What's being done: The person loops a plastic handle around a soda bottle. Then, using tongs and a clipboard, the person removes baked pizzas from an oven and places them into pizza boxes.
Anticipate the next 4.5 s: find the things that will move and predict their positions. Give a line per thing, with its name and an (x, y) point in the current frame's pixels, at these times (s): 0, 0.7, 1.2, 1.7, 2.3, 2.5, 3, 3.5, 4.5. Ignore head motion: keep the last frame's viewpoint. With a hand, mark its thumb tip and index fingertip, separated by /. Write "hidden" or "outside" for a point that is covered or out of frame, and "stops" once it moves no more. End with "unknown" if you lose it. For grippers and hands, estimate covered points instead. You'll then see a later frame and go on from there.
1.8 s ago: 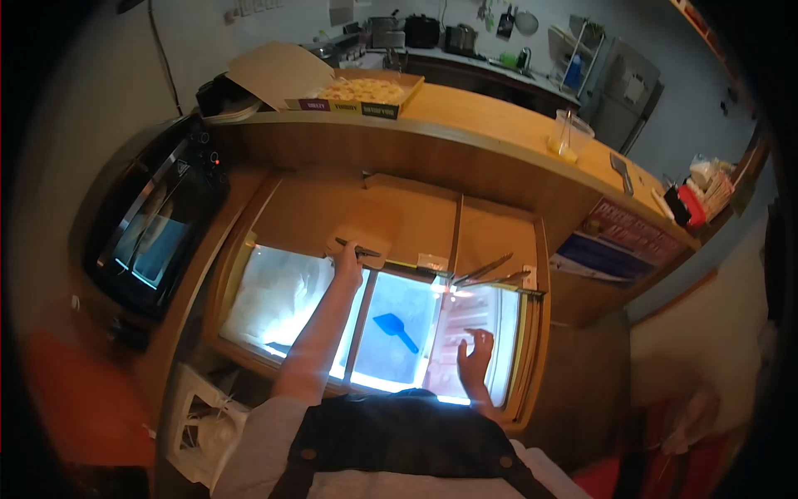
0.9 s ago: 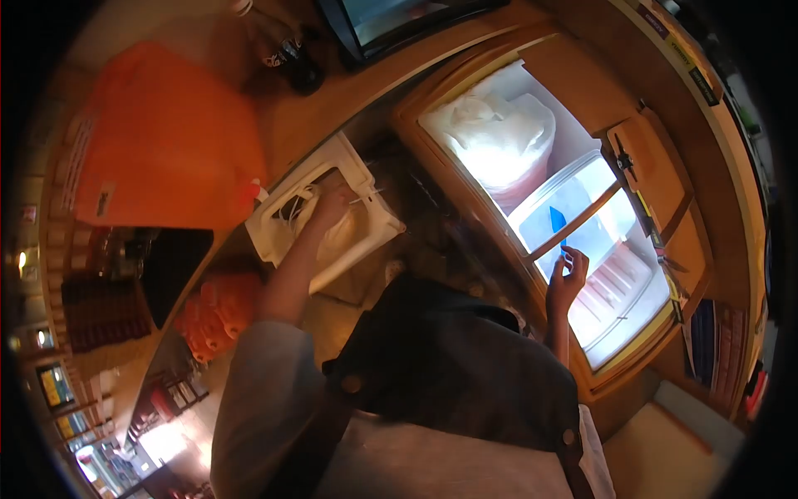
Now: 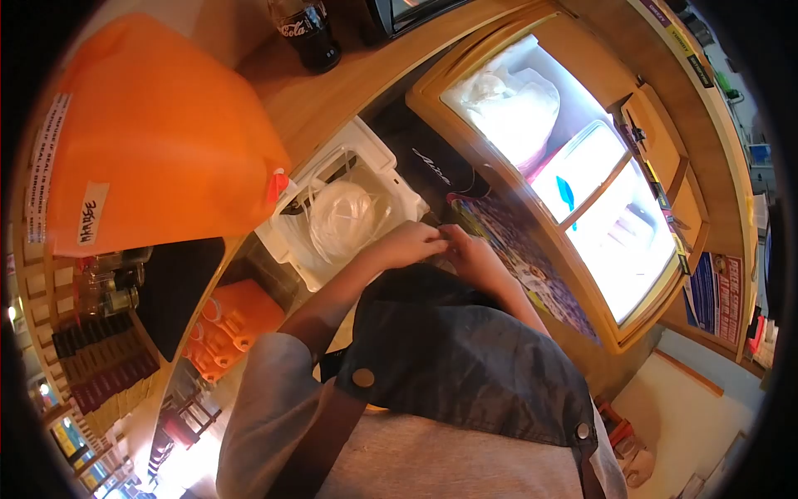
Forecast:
white plastic string: (343, 212) (404, 309) (600, 341) (522, 353) (690, 268) (695, 295) (693, 318) (615, 310) (636, 377)
left hand: (448, 247)/(434, 246) (278, 247)/(275, 254) (670, 324)/(661, 297) (217, 202)/(206, 191) (587, 130)/(573, 121) (460, 21)/(428, 28) (691, 301)/(684, 282) (613, 226)/(615, 195) (629, 373)/(623, 362)
right hand: (444, 252)/(446, 237) (684, 384)/(680, 385) (676, 328)/(674, 322) (682, 411)/(680, 405) (710, 308)/(702, 312) (709, 345)/(703, 348) (691, 297)/(684, 289) (654, 320)/(648, 321) (652, 365)/(646, 343)

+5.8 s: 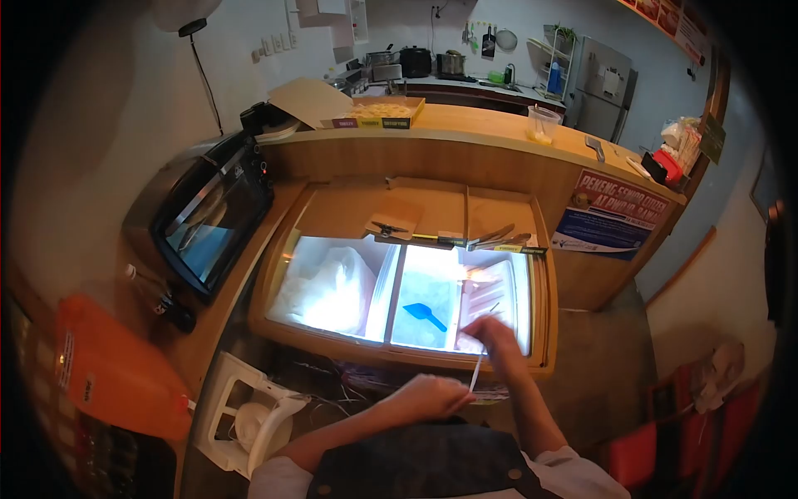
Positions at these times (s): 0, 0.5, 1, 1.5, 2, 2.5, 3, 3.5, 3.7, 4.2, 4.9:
white plastic string: (479, 368) (504, 327) (458, 372) (445, 380) (476, 342) (490, 326) (466, 378) (453, 399) (455, 363) (469, 336) (446, 360)
left hand: (463, 398)/(453, 400) (452, 370)/(450, 367) (443, 353)/(434, 362) (447, 364)/(441, 360) (457, 388)/(442, 389) (440, 369)/(434, 369) (436, 363)/(435, 361) (439, 364)/(435, 364) (440, 370)/(435, 370) (452, 382)/(441, 385) (412, 373)/(406, 384)
right hand: (490, 322)/(472, 329) (547, 303)/(507, 302) (505, 333)/(459, 357) (456, 363)/(437, 382) (468, 331)/(441, 332) (502, 318)/(451, 337) (467, 342)/(433, 377) (470, 347)/(448, 348) (477, 333)/(452, 336) (519, 297)/(456, 291) (489, 314)/(462, 348)

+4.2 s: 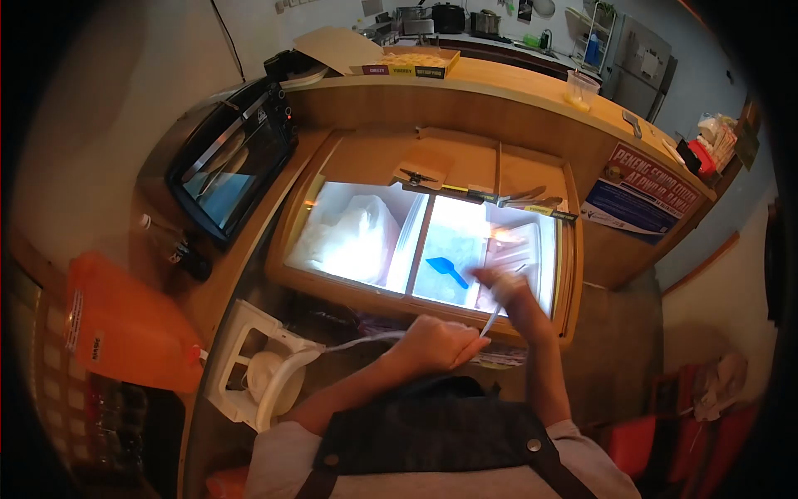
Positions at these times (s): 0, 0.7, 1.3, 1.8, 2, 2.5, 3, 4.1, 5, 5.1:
white plastic string: (504, 292) (474, 317) (376, 346) (305, 293) (306, 296) (376, 287) (463, 227) (483, 224) (492, 254) (493, 250)
left hand: (480, 341)/(467, 344) (438, 328)/(430, 339) (320, 310)/(330, 321) (289, 319)/(290, 324) (296, 309)/(294, 316) (357, 282)/(352, 293) (407, 202)/(406, 221) (472, 239)/(482, 223) (481, 256)/(480, 239) (477, 250)/(477, 237)
right hand: (561, 256)/(495, 242) (522, 272)/(492, 305) (407, 267)/(385, 277) (311, 299)/(314, 296) (335, 253)/(293, 263) (411, 245)/(351, 275) (436, 250)/(447, 256) (498, 230)/(483, 245) (495, 268)/(491, 269) (495, 258)/(490, 256)

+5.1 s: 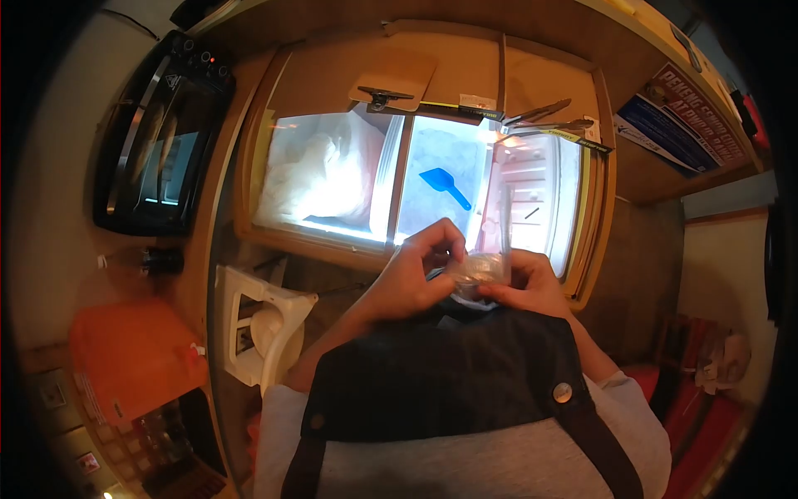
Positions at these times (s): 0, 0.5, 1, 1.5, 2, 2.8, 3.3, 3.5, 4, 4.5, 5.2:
white plastic string: (480, 271) (341, 272) (108, 281) (104, 257) (108, 266) (113, 268) (107, 275) (103, 274) (115, 287) (92, 289) (112, 269)
left hand: (454, 272)/(455, 249) (371, 239)/(378, 230) (92, 284)/(94, 272) (96, 251)/(100, 247) (89, 274)/(91, 260) (97, 274)/(95, 260) (104, 252)/(107, 254) (99, 253)/(105, 260) (100, 255)/(104, 261) (120, 290)/(125, 292) (104, 297)/(105, 290)
right hand: (481, 288)/(478, 273) (455, 227)/(433, 231) (151, 306)/(156, 301) (93, 287)/(90, 284) (116, 277)/(114, 274) (121, 279)/(121, 276) (196, 314)/(188, 312) (210, 297)/(205, 296) (235, 284)/(236, 283) (235, 332)/(238, 330) (197, 303)/(189, 290)

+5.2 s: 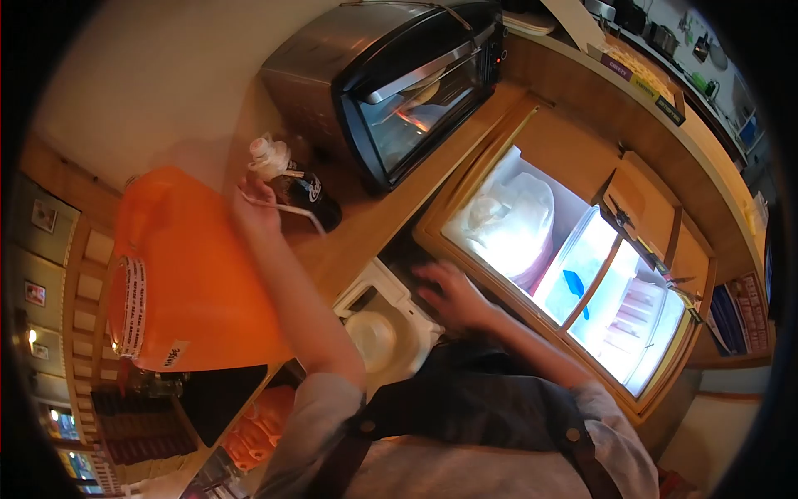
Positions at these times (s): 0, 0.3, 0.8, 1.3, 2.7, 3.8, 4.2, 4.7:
wooden clipboard with metal clip: (632, 211) (632, 211) (632, 211) (632, 211) (632, 211) (625, 199) (527, 185) (424, 251)
white plastic string: (269, 161) (264, 175) (286, 174) (275, 172) stops
left hand: (234, 183)/(242, 176) (239, 224)/(245, 213) (291, 231)/(295, 228) (345, 295)/(356, 294) (642, 283)/(639, 280) (632, 219)/(628, 217) (527, 230)/(527, 227) (427, 339)/(415, 316)
right hand: (425, 293)/(419, 273) (256, 167)/(251, 131) (259, 179)/(255, 171) (305, 173)/(307, 147) (682, 308)/(676, 305) (652, 339)/(646, 336) (624, 241)/(621, 242) (478, 45)/(482, 43)

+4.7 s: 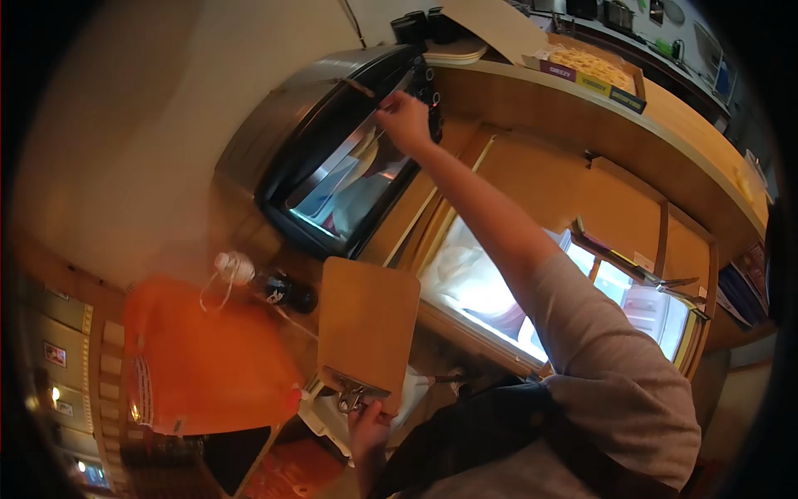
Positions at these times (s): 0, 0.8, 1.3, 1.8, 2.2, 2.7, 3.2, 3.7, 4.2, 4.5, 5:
wooden clipboard with metal clip: (367, 329) (332, 314) (307, 315) (395, 253) (370, 218) (385, 195) (396, 186) (365, 214) (389, 194) (390, 222) (374, 223)
glass oven door: (353, 183) (354, 180) (383, 164) (447, 228) (447, 229) (453, 231) (461, 227) (450, 228) stops
metal tongs: (676, 287) (676, 287) (676, 287) (676, 287) (676, 287) (676, 287) (676, 287) (676, 287) (676, 287) (676, 287) (697, 308)
left hand: (377, 407)/(367, 387) (342, 404)/(329, 374) (338, 404)/(320, 372) (408, 305)/(399, 295) (402, 230)/(386, 230) (417, 193)/(408, 194) (431, 186)/(418, 190) (395, 217)/(387, 217) (412, 210)/(409, 205) (402, 256)/(403, 249) (403, 254)/(391, 249)
right hand: (379, 113)/(386, 108) (381, 115)/(376, 102) (412, 121)/(406, 135) (502, 225)/(473, 235) (502, 235)/(472, 246) (500, 236)/(471, 246) (501, 236)/(471, 246) (501, 238)/(471, 251) (521, 257)/(498, 264) (680, 272)/(685, 278) (678, 276)/(702, 281)

